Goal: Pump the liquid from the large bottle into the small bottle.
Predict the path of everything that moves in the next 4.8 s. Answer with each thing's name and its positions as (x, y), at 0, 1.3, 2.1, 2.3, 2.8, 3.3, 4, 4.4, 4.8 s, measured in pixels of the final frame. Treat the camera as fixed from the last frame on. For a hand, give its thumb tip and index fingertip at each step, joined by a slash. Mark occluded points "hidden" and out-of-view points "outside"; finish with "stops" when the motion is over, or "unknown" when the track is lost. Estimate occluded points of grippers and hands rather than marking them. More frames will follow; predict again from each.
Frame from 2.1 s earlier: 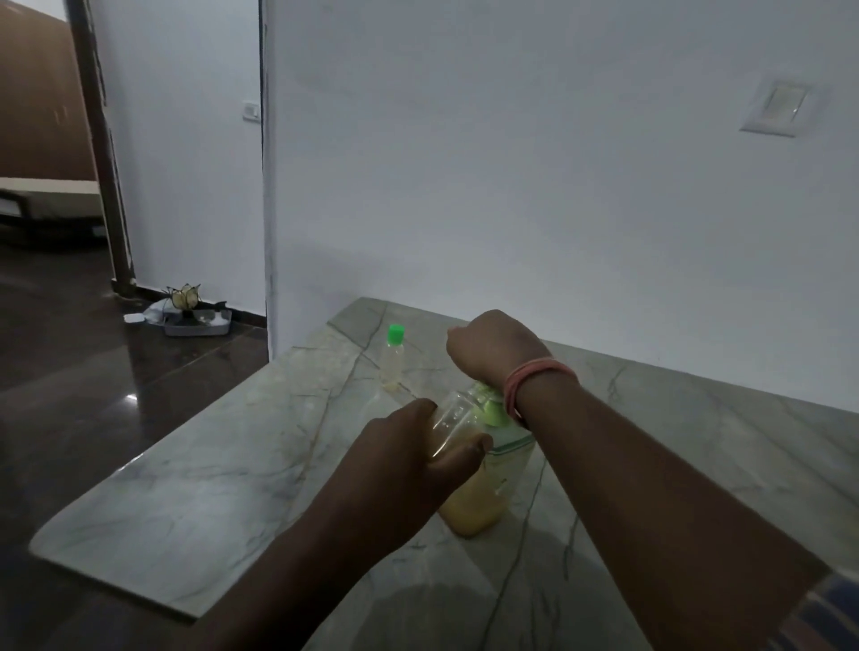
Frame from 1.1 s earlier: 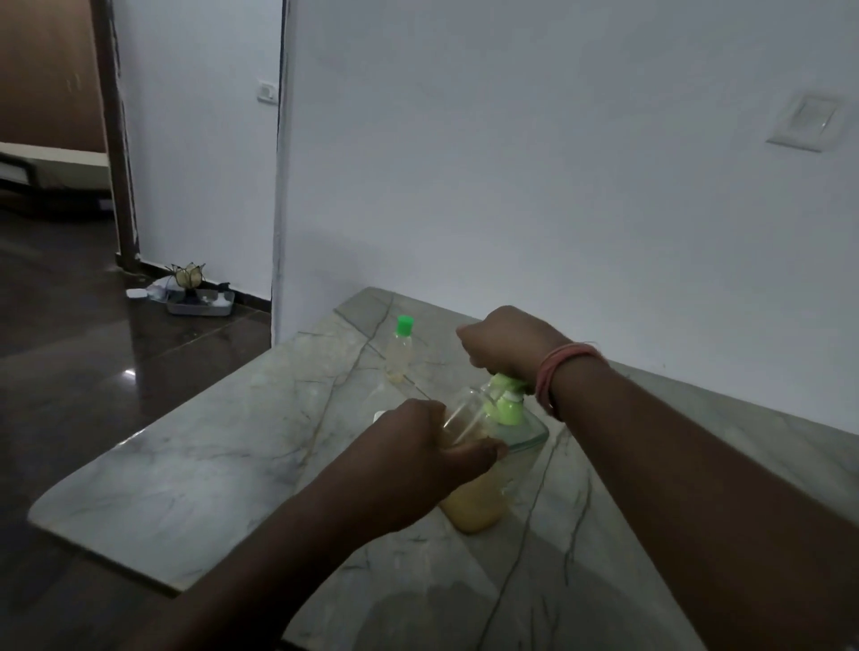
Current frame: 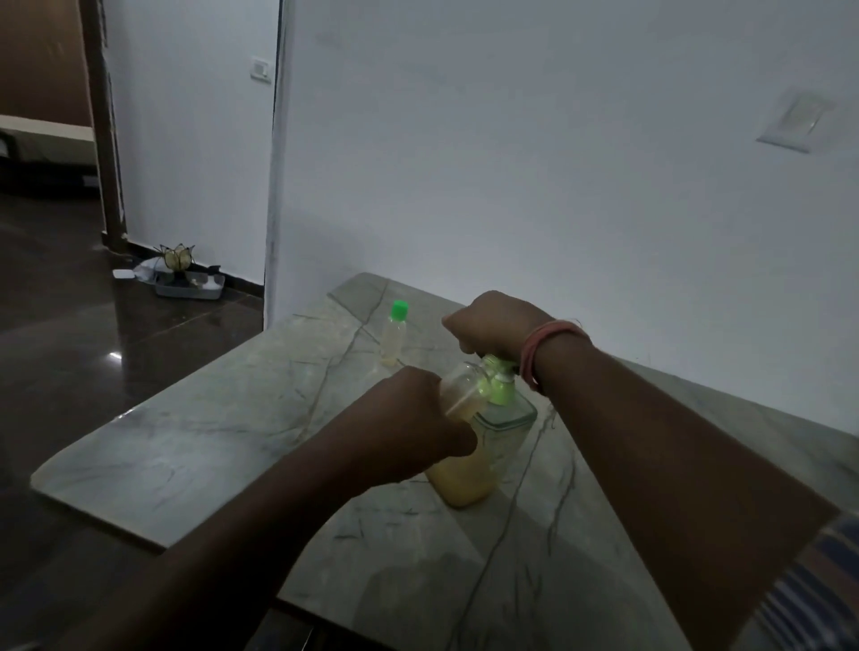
small clear bottle (white-capped): (456, 395) (456, 396) (446, 377) (440, 368) (444, 370) (443, 375) stops
left hand: (469, 437)/(456, 426) (468, 437)/(454, 429) (465, 409)/(454, 367) (458, 388)/(454, 364) (444, 388)/(453, 367) (444, 382)/(451, 374) (453, 389)/(450, 374) stops
right hand: (464, 328)/(465, 345) (470, 332)/(469, 346) (500, 321)/(495, 337) (497, 321)/(492, 337) (489, 325)/(487, 341) (485, 325)/(475, 344) (473, 317)/(466, 337) (476, 319)/(465, 339) (473, 323)/(461, 342)

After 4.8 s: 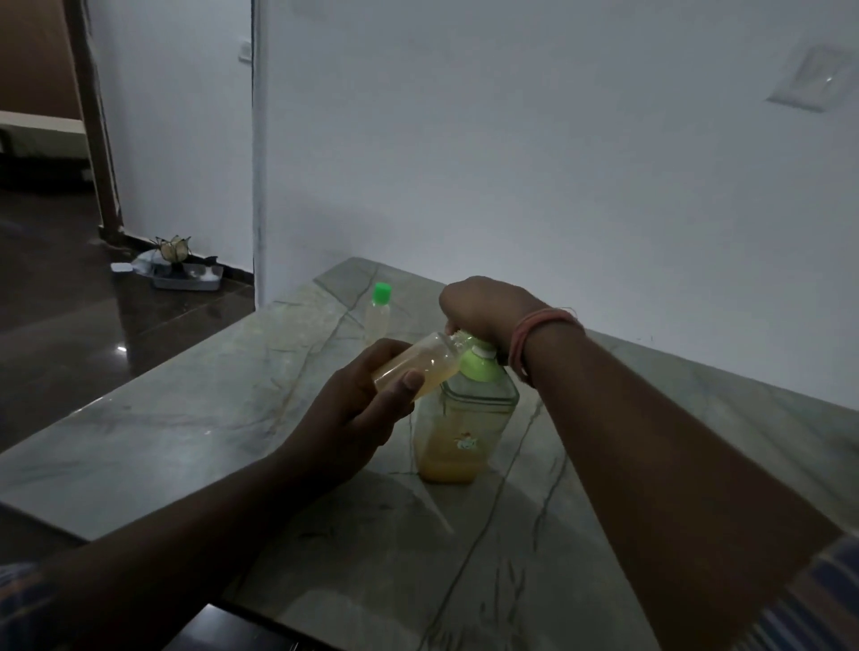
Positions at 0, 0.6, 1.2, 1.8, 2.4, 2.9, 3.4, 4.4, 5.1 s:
left hand: (423, 374)/(425, 361) (420, 376)/(427, 362) (419, 375)/(427, 362) (417, 372)/(427, 361) (420, 377)/(428, 364) (421, 372)/(425, 366) (424, 375)/(429, 366) (429, 370)/(421, 341) (430, 375)/(429, 349)
right hand: (453, 304)/(442, 324) (452, 303)/(442, 332) (455, 305)/(443, 331) (455, 306)/(445, 335) (451, 296)/(443, 326) (459, 300)/(455, 310) (456, 297)/(448, 311) (473, 299)/(466, 315) (461, 285)/(477, 299)

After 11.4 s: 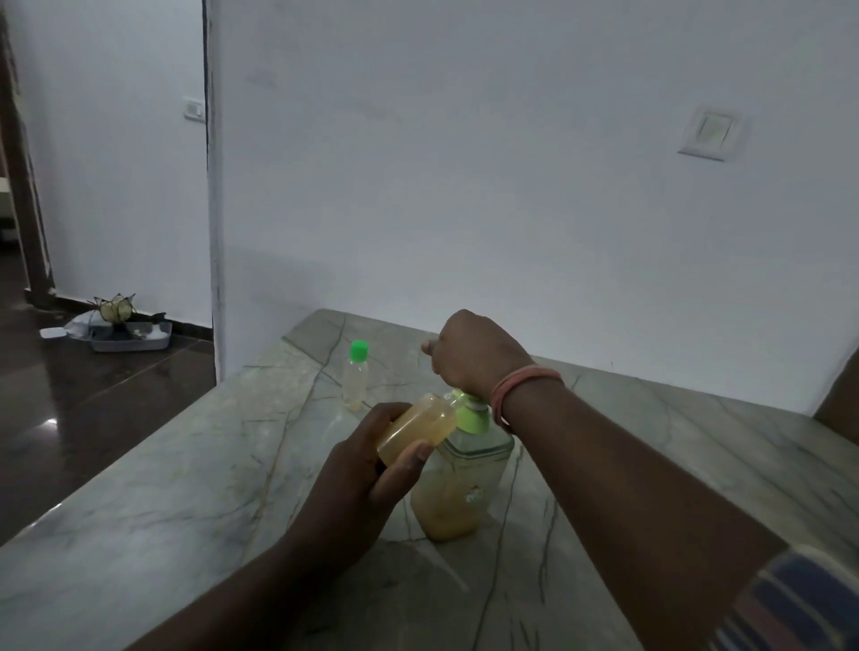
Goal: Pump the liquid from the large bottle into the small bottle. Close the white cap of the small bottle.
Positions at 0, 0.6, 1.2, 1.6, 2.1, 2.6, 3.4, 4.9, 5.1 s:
small clear bottle (white-capped): (417, 430) (418, 430) (418, 428) (418, 429) (419, 429) (418, 429) (419, 430) (294, 400) (310, 403)
left hand: (428, 453)/(425, 422) (430, 442)/(426, 417) (430, 445)/(428, 415) (431, 445)/(426, 412) (430, 443)/(427, 416) (432, 448)/(426, 414) (437, 436)/(425, 409) (298, 413)/(283, 388) (310, 417)/(305, 396)
right hand: (429, 341)/(446, 360) (431, 338)/(446, 357) (433, 345)/(451, 358) (430, 340)/(449, 354) (433, 340)/(446, 353) (433, 341)/(447, 358) (431, 348)/(444, 360) (325, 455)/(353, 427) (328, 450)/(336, 432)

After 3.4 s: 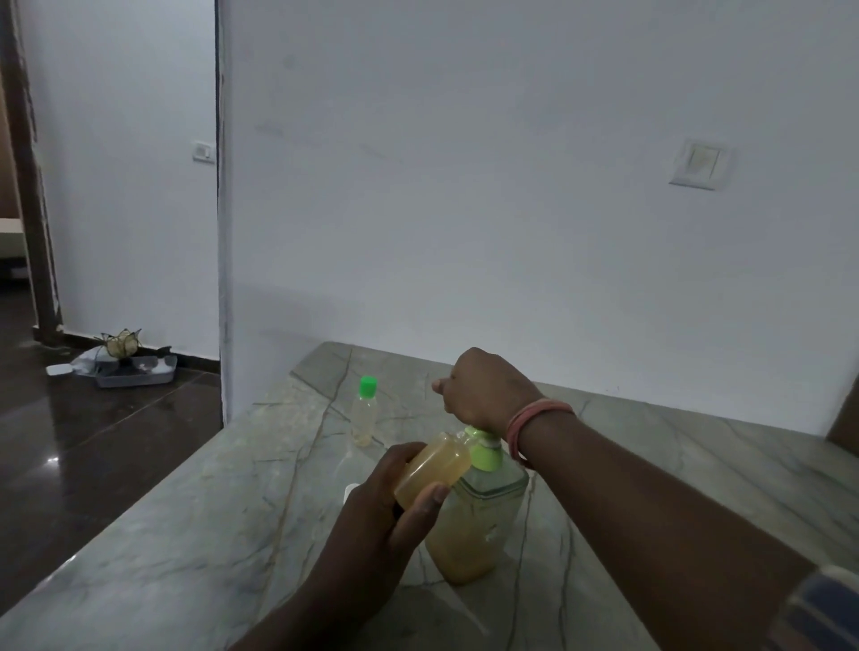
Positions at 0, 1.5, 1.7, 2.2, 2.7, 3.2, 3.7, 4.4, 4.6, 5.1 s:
small clear bottle (white-capped): (432, 471) (301, 444) (317, 446) (321, 462) (324, 463) (330, 478) (335, 478) (330, 474) (327, 470) (339, 478)
white bottle cap: (350, 493) hidden hidden (359, 450) (354, 440) (350, 442) (353, 439) (345, 434) (333, 423) (353, 437)
left hand: (451, 478)/(437, 448) (310, 454)/(294, 429) (321, 458)/(316, 436) (326, 467)/(322, 445) (332, 473)/(322, 448) (340, 486)/(336, 458) (343, 486)/(346, 456) (341, 478)/(338, 454) (334, 471)/(329, 444) (347, 481)/(346, 453)
right hand: (440, 384)/(452, 396) (337, 497)/(364, 466) (340, 491)/(347, 472) (357, 444)/(362, 414) (356, 440)/(354, 398) (346, 441)/(342, 419) (334, 439)/(349, 432) (340, 437)/(353, 414) (349, 431)/(368, 434) (343, 431)/(373, 422)

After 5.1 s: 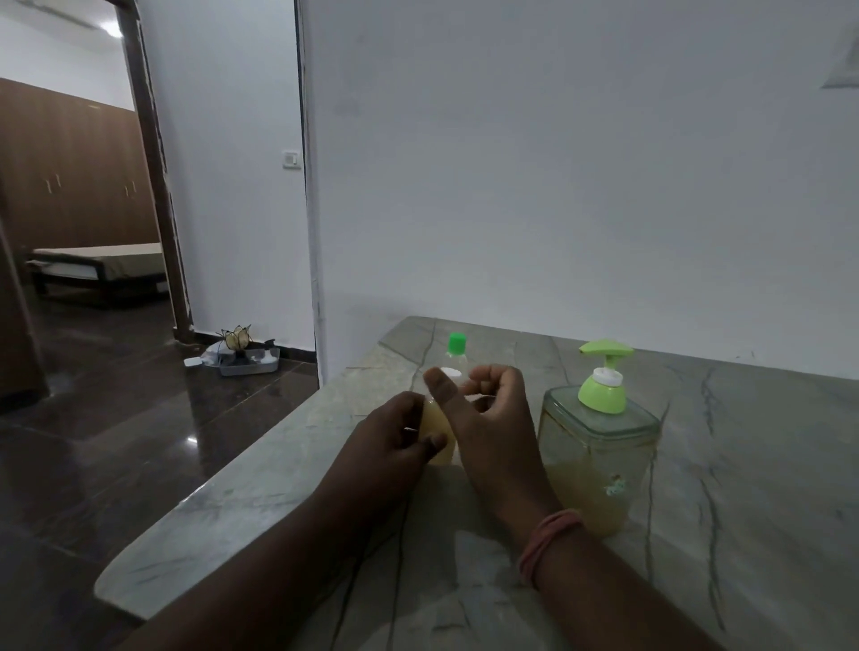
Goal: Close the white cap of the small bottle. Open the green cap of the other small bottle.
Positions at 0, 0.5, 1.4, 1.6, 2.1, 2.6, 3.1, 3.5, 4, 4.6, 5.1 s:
small clear bottle (white-capped): (436, 423) (431, 423) (490, 378) (501, 370) (482, 388) (505, 371) stops
white bottle cap: (450, 376) (452, 381) (476, 339) (512, 336) (496, 337) (505, 351) stops
small clear bottle (green-capped): (455, 361) (455, 361) (455, 361) (455, 361) (455, 361) (409, 377) (419, 417) (409, 426) (418, 426) (425, 419) (403, 407)
green bottle cap: (456, 344) (456, 344) (456, 344) (456, 344) (456, 344) (425, 337) (435, 376) (422, 385) (432, 393) (455, 375) (464, 416)
left hand: (443, 428)/(440, 402) (436, 430)/(443, 404) (419, 415)/(417, 385) (421, 420)/(428, 399) (414, 414)/(423, 399) (405, 406)/(389, 372) (420, 411)/(434, 410) (404, 400)/(427, 410) (415, 404)/(437, 410) (415, 404)/(434, 406) (396, 391)/(410, 390)
right hand: (438, 370)/(468, 366) (432, 380)/(445, 369) (471, 340)/(477, 342) (504, 337)/(510, 339) (490, 336)/(512, 330) (417, 344)/(413, 328) (415, 373)/(422, 375) (434, 373)/(437, 361) (443, 374)/(449, 357) (459, 379)/(447, 353) (455, 421)/(447, 398)

